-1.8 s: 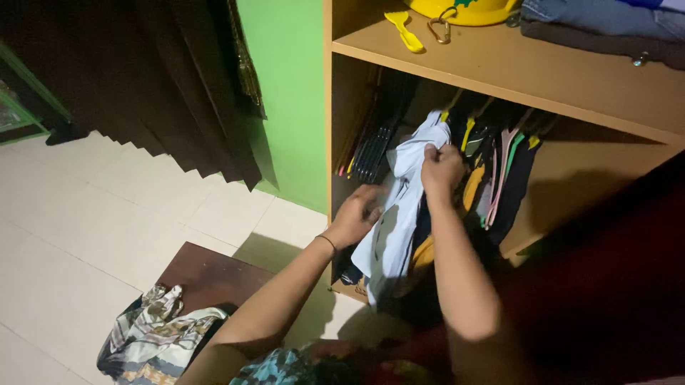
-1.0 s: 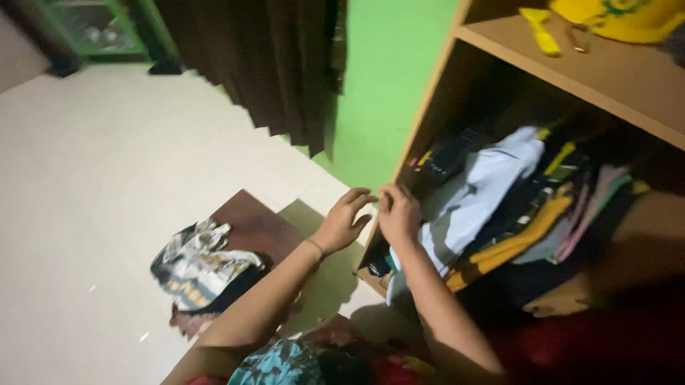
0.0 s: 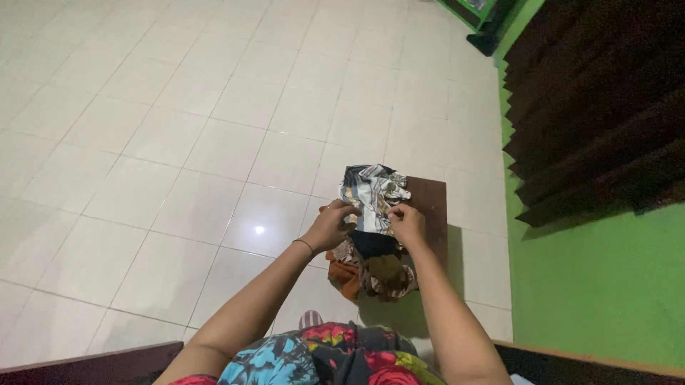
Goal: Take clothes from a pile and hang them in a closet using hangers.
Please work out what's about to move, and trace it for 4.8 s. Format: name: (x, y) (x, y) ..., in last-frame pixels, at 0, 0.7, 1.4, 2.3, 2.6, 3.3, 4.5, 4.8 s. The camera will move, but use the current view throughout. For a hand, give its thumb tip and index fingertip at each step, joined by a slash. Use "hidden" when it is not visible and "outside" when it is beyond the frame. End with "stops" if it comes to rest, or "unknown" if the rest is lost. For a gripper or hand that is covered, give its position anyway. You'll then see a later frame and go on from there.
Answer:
white striped patterned shirt: (374, 197) (374, 189) (374, 175) (430, 215) (421, 216) (395, 229) (404, 210) (405, 215)
left hand: (354, 226)/(360, 216) (347, 217)/(350, 209) (342, 215)/(346, 208) (403, 194)/(393, 169) (390, 197)/(387, 193) (420, 215)/(403, 197) (385, 194)/(394, 174) (387, 185)/(388, 183)
right hand: (389, 214)/(389, 212) (372, 213)/(375, 202) (385, 186)/(384, 185) (453, 104)/(450, 107) (465, 129)/(462, 129) (437, 168)/(440, 175) (477, 161)/(480, 166) (488, 161)/(490, 167)

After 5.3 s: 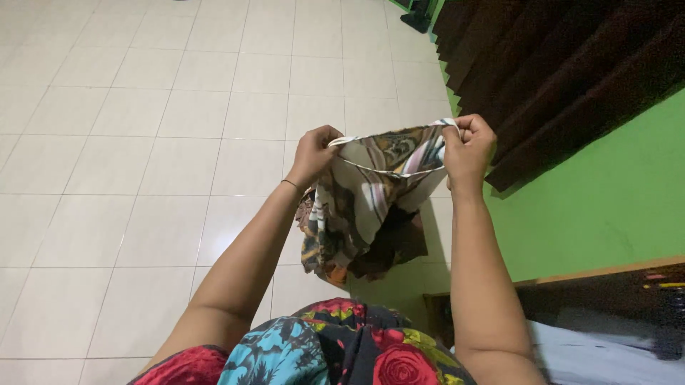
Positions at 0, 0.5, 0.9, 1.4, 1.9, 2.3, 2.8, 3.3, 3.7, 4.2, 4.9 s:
white striped patterned shirt: (366, 192) (370, 177) (375, 162) (370, 211) (361, 195) (366, 173) (367, 173) (372, 175) (360, 172) (358, 170) (383, 158)
left hand: (342, 144)/(345, 143) (353, 119)/(357, 130) (357, 94)/(357, 104) (405, 176)/(400, 157) (386, 147)/(392, 114) (360, 139)/(358, 88) (357, 152)/(364, 97) (356, 148)/(357, 91) (353, 140)/(348, 85) (352, 140)/(347, 78) (351, 135)/(341, 77)
right hand: (448, 126)/(448, 126) (448, 128)/(445, 124) (467, 99)/(457, 117) (393, 127)/(393, 140) (384, 180)/(378, 159) (409, 180)/(420, 181) (399, 177)/(392, 149) (401, 179)/(404, 167) (394, 191)/(385, 210) (356, 204)/(346, 208) (461, 171)/(468, 156)

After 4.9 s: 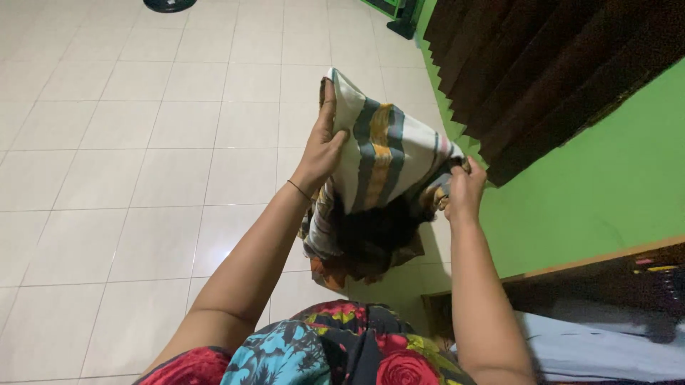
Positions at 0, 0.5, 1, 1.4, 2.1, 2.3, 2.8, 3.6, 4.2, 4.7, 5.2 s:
white striped patterned shirt: (377, 158) (375, 193) (371, 183) (363, 194) (377, 200) (383, 198) (377, 196) (370, 179) (366, 181) (352, 181) (356, 206)
left hand: (344, 137)/(333, 80) (377, 167)/(378, 119) (352, 173)/(342, 155) (352, 153)/(356, 147) (347, 199)/(345, 192) (365, 208)/(354, 191) (341, 164)/(345, 170) (303, 150)/(303, 145) (288, 138)/(290, 137) (267, 130)/(267, 129) (348, 160)/(346, 154)
right hand: (453, 169)/(459, 154) (403, 146)/(400, 134) (404, 118)/(400, 127) (381, 165)/(391, 137) (400, 144)/(399, 137) (402, 139)/(399, 131) (430, 130)/(426, 122) (443, 123)/(439, 113) (438, 131)/(433, 119) (428, 138)/(422, 128) (382, 143)/(384, 139)

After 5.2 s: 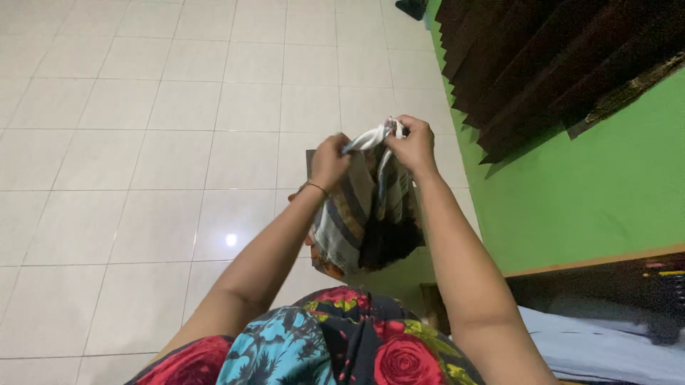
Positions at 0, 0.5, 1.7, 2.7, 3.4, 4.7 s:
white striped patterned shirt: (359, 198) (368, 175) (346, 207) (349, 228) stops
left hand: (351, 151)/(349, 145) (323, 116)/(319, 113) (329, 201)/(328, 200) (478, 259)/(482, 253) (588, 347)/(590, 343) outside
right hand: (387, 134)/(389, 130) (441, 136)/(444, 131) (395, 200)/(396, 196) (538, 262)/(532, 257) outside outside

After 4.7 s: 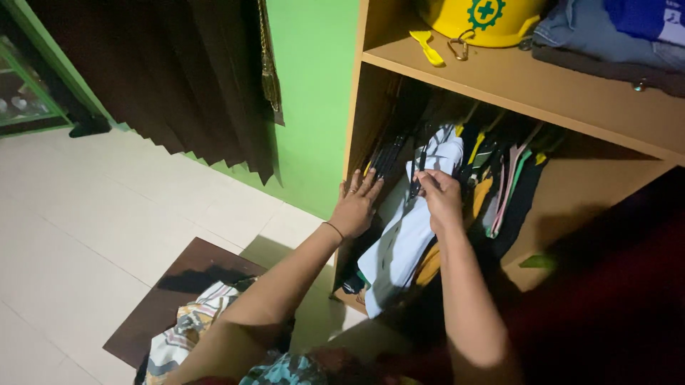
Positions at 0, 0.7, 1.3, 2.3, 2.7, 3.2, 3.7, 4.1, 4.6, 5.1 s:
white striped patterned shirt: (193, 326) (193, 326) (193, 326) (193, 326) (193, 326) (193, 326) (161, 376) (153, 378) (154, 376) (131, 376)
black plastic hanger: (424, 155) (395, 190) (340, 243) (201, 264) (135, 331) (135, 329) (121, 320) (120, 316) (134, 317) (98, 293)
left hand: (373, 211)/(381, 180) (370, 218)/(379, 184) (341, 240)/(364, 217) (189, 272)/(175, 263) (123, 332)/(104, 319) outside/(52, 373) (184, 379)/(181, 363) (180, 384)/(166, 372) (102, 380)/(95, 358) (49, 358)/(46, 342)
right hand: (418, 173)/(415, 172) (367, 227)/(370, 223) (347, 238)/(344, 247) (262, 245)/(259, 247) (155, 311)/(168, 306) (138, 310)/(154, 313) (126, 307)/(155, 312) (129, 302)/(159, 310) (139, 302)/(162, 308) (123, 307)/(123, 281)

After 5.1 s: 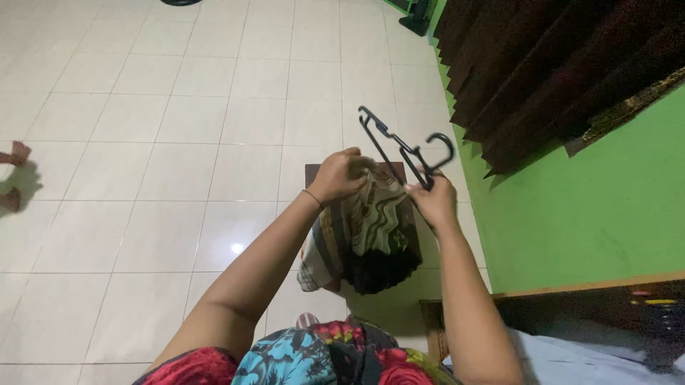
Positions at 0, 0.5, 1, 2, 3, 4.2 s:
white striped patterned shirt: (359, 225) (349, 235) (355, 227) (344, 217) (341, 226) (341, 216)
black plastic hanger: (405, 163) (362, 154) (375, 140) (429, 175) (395, 170) (351, 162)
left hand: (365, 174)/(374, 165) (387, 180)/(386, 173) (361, 162)/(360, 155) (329, 161)/(346, 136) (361, 159)/(373, 147) (322, 154)/(325, 148)
right hand: (407, 187)/(420, 171) (375, 176)/(378, 161) (387, 156)/(395, 149) (451, 175)/(449, 179) (417, 170)/(431, 176) (452, 172)/(440, 171)

